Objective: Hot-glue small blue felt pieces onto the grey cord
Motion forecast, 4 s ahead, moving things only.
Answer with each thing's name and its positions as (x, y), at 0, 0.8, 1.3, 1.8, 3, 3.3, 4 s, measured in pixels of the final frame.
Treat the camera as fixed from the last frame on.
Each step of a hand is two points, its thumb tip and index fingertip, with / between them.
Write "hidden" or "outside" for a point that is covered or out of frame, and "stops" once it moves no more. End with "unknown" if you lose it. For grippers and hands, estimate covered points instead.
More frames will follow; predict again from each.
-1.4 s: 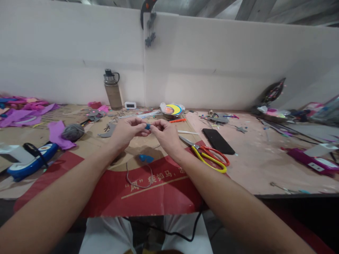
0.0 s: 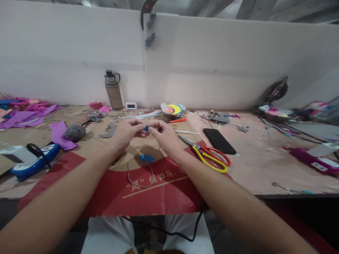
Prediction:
small blue felt piece: (147, 128) (149, 129) (149, 131) (148, 130) (109, 107) (106, 104) (128, 111)
grey cord: (142, 187) (142, 186) (142, 186) (142, 186) (152, 153) (141, 184) (140, 185)
left hand: (148, 125)/(146, 127) (151, 126)/(150, 128) (152, 130)/(151, 130) (150, 126)/(147, 128) (108, 107)/(107, 107) (104, 103)/(104, 102) (128, 111)/(127, 112)
right hand: (150, 128)/(150, 129) (152, 127)/(154, 131) (152, 128)/(153, 132) (151, 128)/(152, 131) (144, 133)/(140, 135) (158, 126)/(161, 133) unknown

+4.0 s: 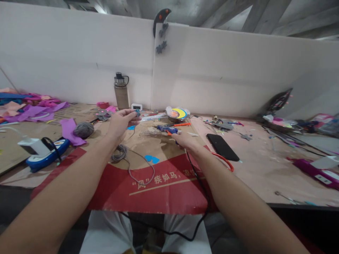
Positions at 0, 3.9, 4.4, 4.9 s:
small blue felt piece: (138, 112) (142, 115) (150, 120) (155, 124)
blue hot glue gun: hidden (170, 118) (170, 136) hidden
left hand: (138, 112)/(136, 112) (142, 115)/(141, 116) (149, 122)/(148, 121) (156, 125)/(157, 123)

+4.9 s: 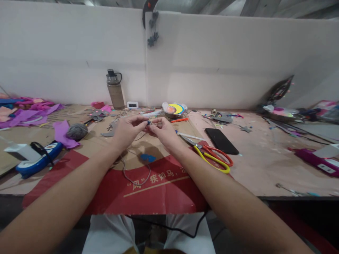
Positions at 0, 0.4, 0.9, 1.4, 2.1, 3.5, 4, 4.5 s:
small blue felt piece: (149, 122) (147, 124) (150, 126) (148, 125) (151, 127) (149, 125) (150, 126) (153, 130)
left hand: (149, 122)/(150, 120) (148, 121)/(146, 122) (152, 124)/(150, 124) (150, 122)/(147, 123) (152, 124)/(150, 126) (150, 122)/(147, 124) (151, 124)/(149, 126) (153, 128)/(152, 128)
right hand: (148, 125)/(153, 122) (152, 122)/(153, 123) (152, 123)/(152, 125) (151, 124)/(153, 127) (153, 125)/(153, 126) (151, 123)/(155, 125) (152, 125)/(155, 128) (154, 127)/(156, 131)

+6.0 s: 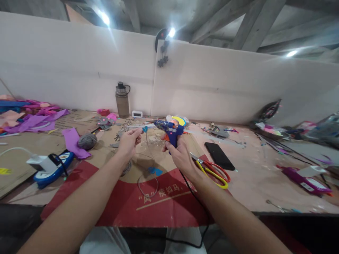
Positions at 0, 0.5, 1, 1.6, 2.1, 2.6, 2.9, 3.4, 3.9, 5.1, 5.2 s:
small blue felt piece: (145, 129) (148, 130) (149, 131) (149, 131) (150, 131) (147, 130) (144, 129) (151, 132) (150, 132) (156, 136) (156, 137)
blue hot glue gun: (171, 130) (170, 135) (169, 136) (169, 137) (170, 137) (174, 136) (176, 135) (179, 142) (183, 150) stops
left hand: (144, 129)/(142, 131) (147, 130)/(145, 131) (148, 130)/(146, 131) (148, 131)/(146, 131) (148, 131)/(146, 131) (146, 130)/(144, 131) (142, 128)/(141, 129) (148, 134)/(149, 133) (149, 131)/(148, 132) (155, 134)/(155, 134) (156, 135)/(155, 136)
right hand: (167, 141)/(165, 137) (166, 144)/(164, 141) (165, 147)/(163, 144) stops

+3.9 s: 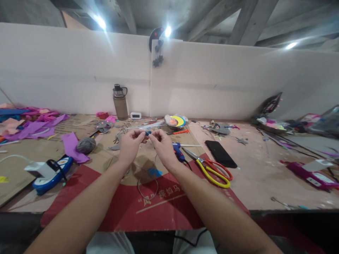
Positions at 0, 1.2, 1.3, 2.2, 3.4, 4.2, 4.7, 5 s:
small blue felt piece: (148, 133) (154, 136) (154, 138) (151, 139) (152, 139) (132, 129) (110, 125) (114, 121)
grey cord: (149, 198) (149, 198) (149, 198) (149, 199) (149, 199) (150, 192) (145, 158) (148, 190)
blue hot glue gun: (179, 150) (179, 150) (179, 150) (179, 150) (179, 150) (179, 150) (178, 145) (177, 142)
left hand: (146, 132)/(145, 133) (152, 135)/(152, 135) (154, 136)/(153, 137) (152, 136)/(150, 138) (153, 137)/(151, 139) (131, 128)/(130, 129) (110, 124)/(109, 124) (114, 121)/(113, 122)
right hand: (150, 135)/(152, 137) (155, 135)/(155, 135) (155, 135)/(155, 136) (153, 137)/(153, 138) (154, 137)/(156, 140) (147, 144)/(144, 147) (147, 143)/(138, 147) (160, 152)/(159, 158)

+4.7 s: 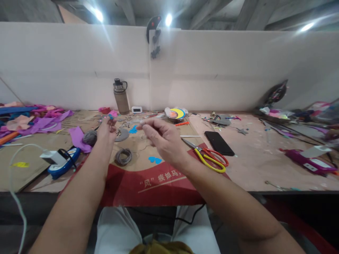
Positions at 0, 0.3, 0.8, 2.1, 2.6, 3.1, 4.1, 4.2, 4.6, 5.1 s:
small blue felt piece: (111, 118) (115, 114) (136, 120) (141, 123) (141, 123) (142, 123) (139, 122) (136, 121) (141, 122) (144, 123)
grey cord: (144, 147) (149, 176) stops
blue hot glue gun: (176, 133) (175, 131) (174, 128) (160, 123) (160, 124) (160, 125) (161, 125) (163, 126) (169, 130) (175, 137)
left hand: (112, 117)/(110, 117) (115, 114)/(114, 115) (135, 119)/(133, 121) (141, 121)/(139, 124) (141, 122)/(139, 125) (141, 122)/(139, 125) (138, 121)/(137, 123) (136, 120)/(135, 123) (140, 122)/(139, 122) (143, 124)/(143, 124)
right hand: (143, 129)/(136, 134) (158, 140)/(157, 147) (172, 138)/(173, 137) (159, 134)/(157, 128) (158, 134)/(156, 128) (158, 135)/(156, 128) (159, 136)/(157, 131) unknown

